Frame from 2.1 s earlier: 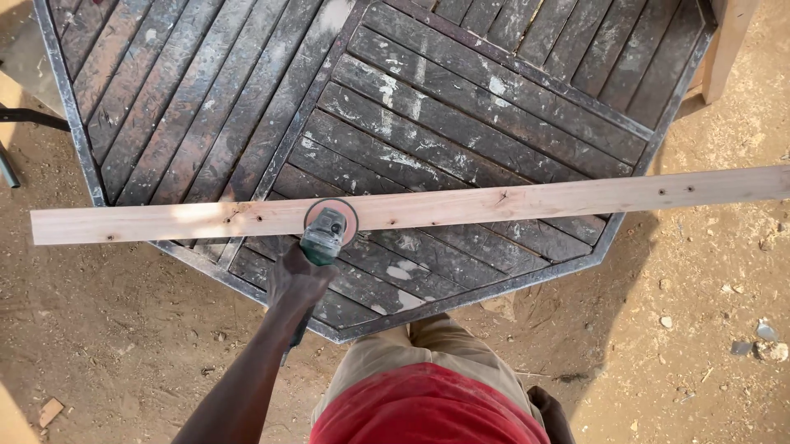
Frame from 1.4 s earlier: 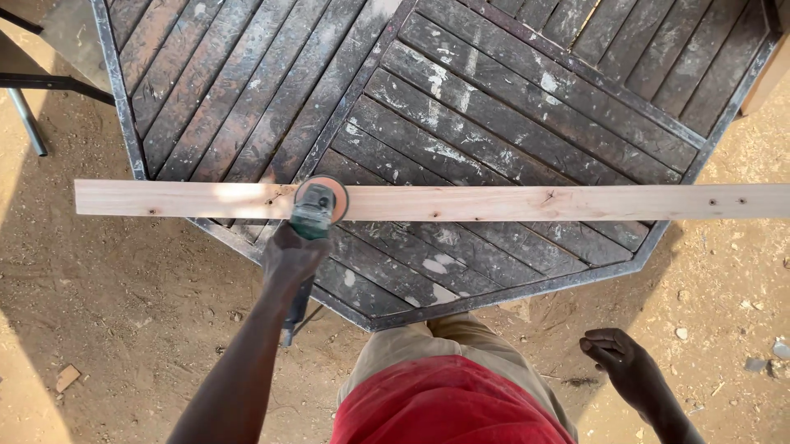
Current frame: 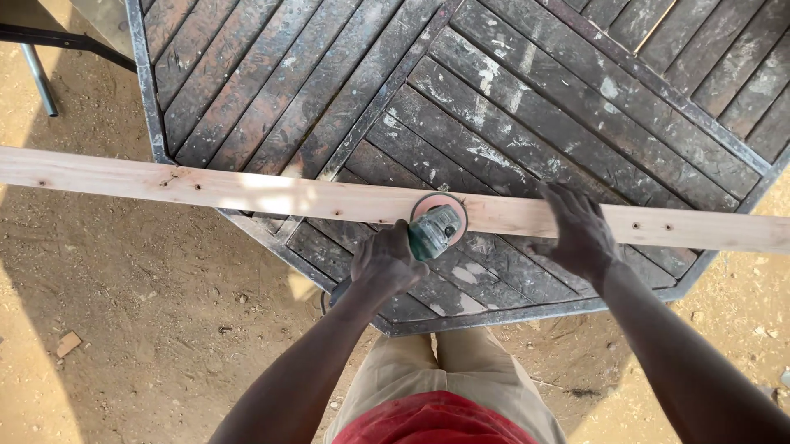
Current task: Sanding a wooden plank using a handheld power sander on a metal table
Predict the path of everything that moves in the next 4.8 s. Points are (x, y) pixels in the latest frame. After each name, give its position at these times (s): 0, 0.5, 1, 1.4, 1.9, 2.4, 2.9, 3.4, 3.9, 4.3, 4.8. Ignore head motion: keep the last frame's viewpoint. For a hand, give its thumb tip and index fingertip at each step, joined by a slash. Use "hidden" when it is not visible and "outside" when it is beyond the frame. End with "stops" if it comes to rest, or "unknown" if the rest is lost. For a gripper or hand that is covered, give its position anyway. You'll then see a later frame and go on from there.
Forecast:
long pale wooden plank: (333, 200) (326, 205) (328, 205) (332, 205) (342, 206) (338, 203) (347, 204) (344, 206) (346, 209) (362, 204) (391, 207)
green handheld disc sander: (432, 232) (292, 219) (461, 242) (357, 239) (443, 255) (388, 243) (314, 246) (460, 234) (406, 223) (542, 236) (526, 229)
left hand: (410, 260)/(403, 245) (310, 255)/(287, 246) (453, 272)/(430, 247) (373, 276)/(346, 252) (444, 292)/(422, 262) (393, 282)/(374, 261) (326, 283)/(305, 261) (448, 272)/(431, 236) (408, 252)/(383, 228) (527, 263)/(509, 249) (528, 260)/(505, 249)
right hand: (524, 249)/(538, 189) (608, 257)/(625, 203) (608, 256)/(628, 197) (608, 258)/(629, 197) (606, 255)/(626, 197) (608, 257)/(625, 196) stops

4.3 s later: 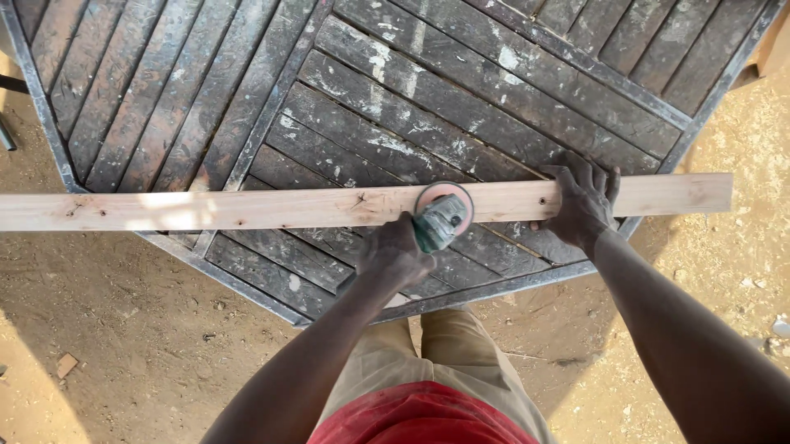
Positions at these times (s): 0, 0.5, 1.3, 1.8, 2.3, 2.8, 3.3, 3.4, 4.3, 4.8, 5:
long pale wooden plank: (253, 210) (265, 209) (262, 212) (217, 218) (230, 215) (256, 216) (283, 218) (285, 218) (298, 217) (325, 218) (325, 217)
green handheld disc sander: (438, 222) (420, 216) (323, 238) (458, 254) (338, 261) (533, 245) (468, 233) (510, 230) (590, 228) (549, 232) (607, 226)
left hand: (421, 252)/(409, 238) (420, 249)/(405, 239) (339, 277)/(317, 266) (446, 290)/(424, 260) (357, 299)/(327, 276) (517, 281)/(492, 246) (462, 266)/(442, 252) (499, 258)/(478, 243) (567, 253)/(548, 235) (537, 264)/(516, 243) (586, 253)/(568, 233)
right hand: (531, 229)/(545, 169) (532, 227)/(545, 169) (661, 206)/(705, 198) (612, 218)/(659, 205) (619, 222)/(663, 210) (643, 222)/(653, 201) (645, 241)/(655, 201) (640, 243)/(656, 199) (606, 235)/(629, 218) (613, 238)/(629, 225) (613, 236)/(629, 222)

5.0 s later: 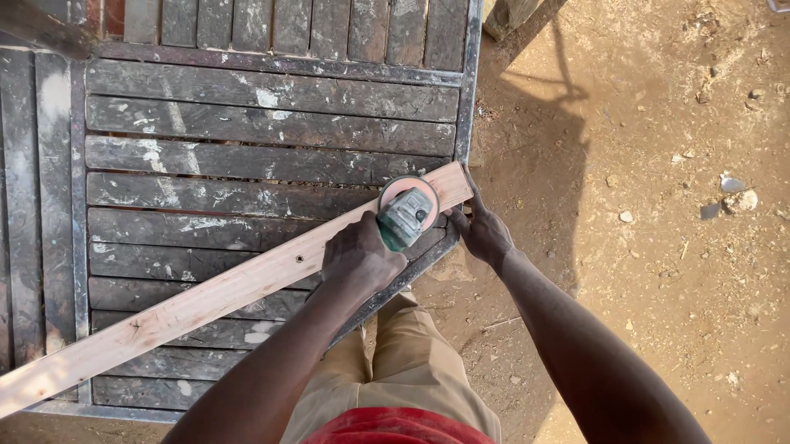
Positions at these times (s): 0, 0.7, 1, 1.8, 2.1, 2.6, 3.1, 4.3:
long pale wooden plank: (130, 337) (132, 338) (134, 339) (132, 338) (126, 340) (111, 346) (96, 352) (49, 379)
green handheld disc sander: (405, 217) (425, 196) (430, 223) (383, 236) (440, 208) (262, 284) (223, 310) (115, 435)
left hand: (390, 254)/(378, 239) (407, 230)/(393, 215) (407, 257)/(396, 241) (372, 272)/(359, 257) (419, 242)/(407, 225) (266, 323)/(247, 312) (231, 346)/(222, 337) outside
right hand: (448, 210)/(464, 187) (452, 212)/(467, 185) (451, 211)/(464, 182) (448, 211)/(462, 181) (453, 213)/(461, 195) (450, 212)/(459, 197) (453, 208)/(470, 187) (284, 291)/(261, 257)

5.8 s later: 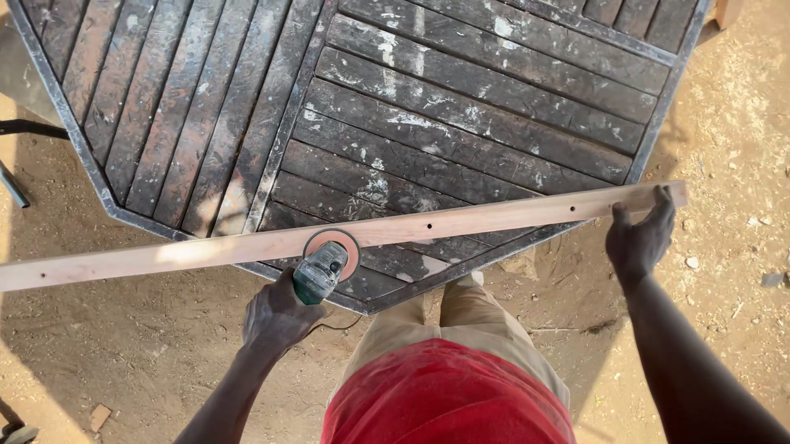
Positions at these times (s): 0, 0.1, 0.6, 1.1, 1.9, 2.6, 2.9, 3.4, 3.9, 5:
long pale wooden plank: (278, 244) (283, 244) (293, 243) (314, 237) (335, 236) (333, 237) (345, 235) (367, 229) (365, 231) (377, 223)
green handheld disc sander: (321, 271) (336, 267) (479, 237) (399, 255) (413, 261) (571, 231) (485, 240) (631, 203) (569, 219) (668, 181)
left hand: (321, 310)/(304, 285) (334, 304)/(314, 275) (467, 272)/(445, 234) (408, 291)/(381, 269) (421, 290)/(396, 281) (554, 261)/(537, 243) (487, 271)/(461, 257) (608, 232)/(591, 215) (561, 250)/(540, 232) (649, 207)/(626, 189)
right hand: (614, 214)/(653, 187) (637, 221)/(680, 176) (648, 229)/(671, 185) (641, 218)/(672, 173) (647, 211)/(676, 165) (656, 203)/(675, 158) (641, 210)/(665, 173) (642, 196)/(668, 174) (628, 195)/(652, 178) (630, 196)/(643, 174)

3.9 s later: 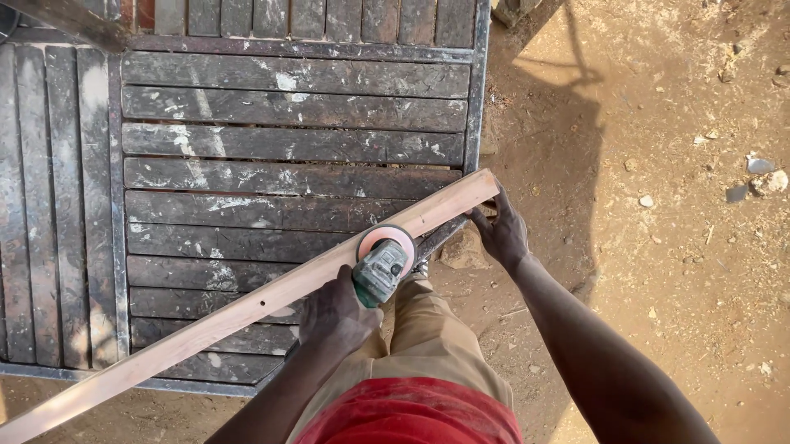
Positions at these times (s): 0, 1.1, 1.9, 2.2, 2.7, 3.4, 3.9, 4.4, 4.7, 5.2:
long pale wooden plank: (179, 345) (188, 335) (179, 338) (172, 343) (131, 369) (147, 367) stops
green handheld disc sander: (380, 270) (457, 208) (353, 266) (281, 301) (307, 290) (190, 389) (165, 397) (267, 335) (199, 377) (252, 343)
left hand: (370, 309)/(356, 291) (437, 246)/(425, 224) (354, 304)/(335, 288) (292, 335)/(267, 321) (296, 328)/(292, 316) (195, 428)/(187, 409) (179, 435)/(171, 422) (261, 371)/(247, 353) (207, 415)/(201, 401) (243, 380)/(243, 364)
right hand: (466, 207)/(491, 179) (471, 205)/(482, 177) (464, 204)/(481, 179) (465, 204)/(478, 182) (457, 219)/(479, 162) (383, 263)/(364, 226) (379, 252)/(362, 214) stops

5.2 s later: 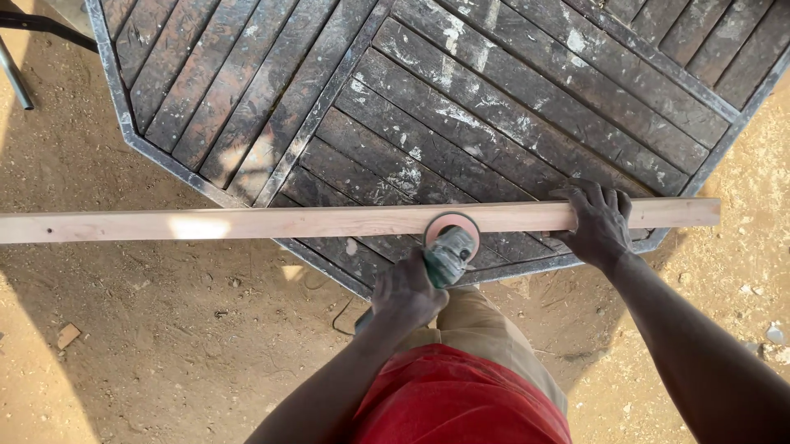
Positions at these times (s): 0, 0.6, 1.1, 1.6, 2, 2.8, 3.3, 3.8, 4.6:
long pale wooden plank: (272, 223) (274, 224) (280, 222) (277, 223) (283, 223) (435, 215) (459, 227) stops
green handheld disc sander: (448, 255) (275, 248) (498, 244) (245, 238) (392, 241) (380, 271) (334, 267) (521, 233) (509, 241)
left hand: (430, 283)/(419, 268) (291, 290)/(271, 276) (478, 278)/(462, 251) (278, 276)/(256, 271) (393, 276)/(374, 260) (380, 309)/(361, 288) (333, 304)/(316, 279) (497, 271)/(483, 232) (493, 270)/(475, 249)
right hand: (553, 236)/(561, 195) (552, 236)/(559, 192) (550, 238)/(558, 191) (551, 235)/(557, 185) (449, 237)/(446, 198) (601, 212)/(609, 167) (637, 218)/(639, 176) (630, 218)/(645, 170) (627, 218)/(647, 172)

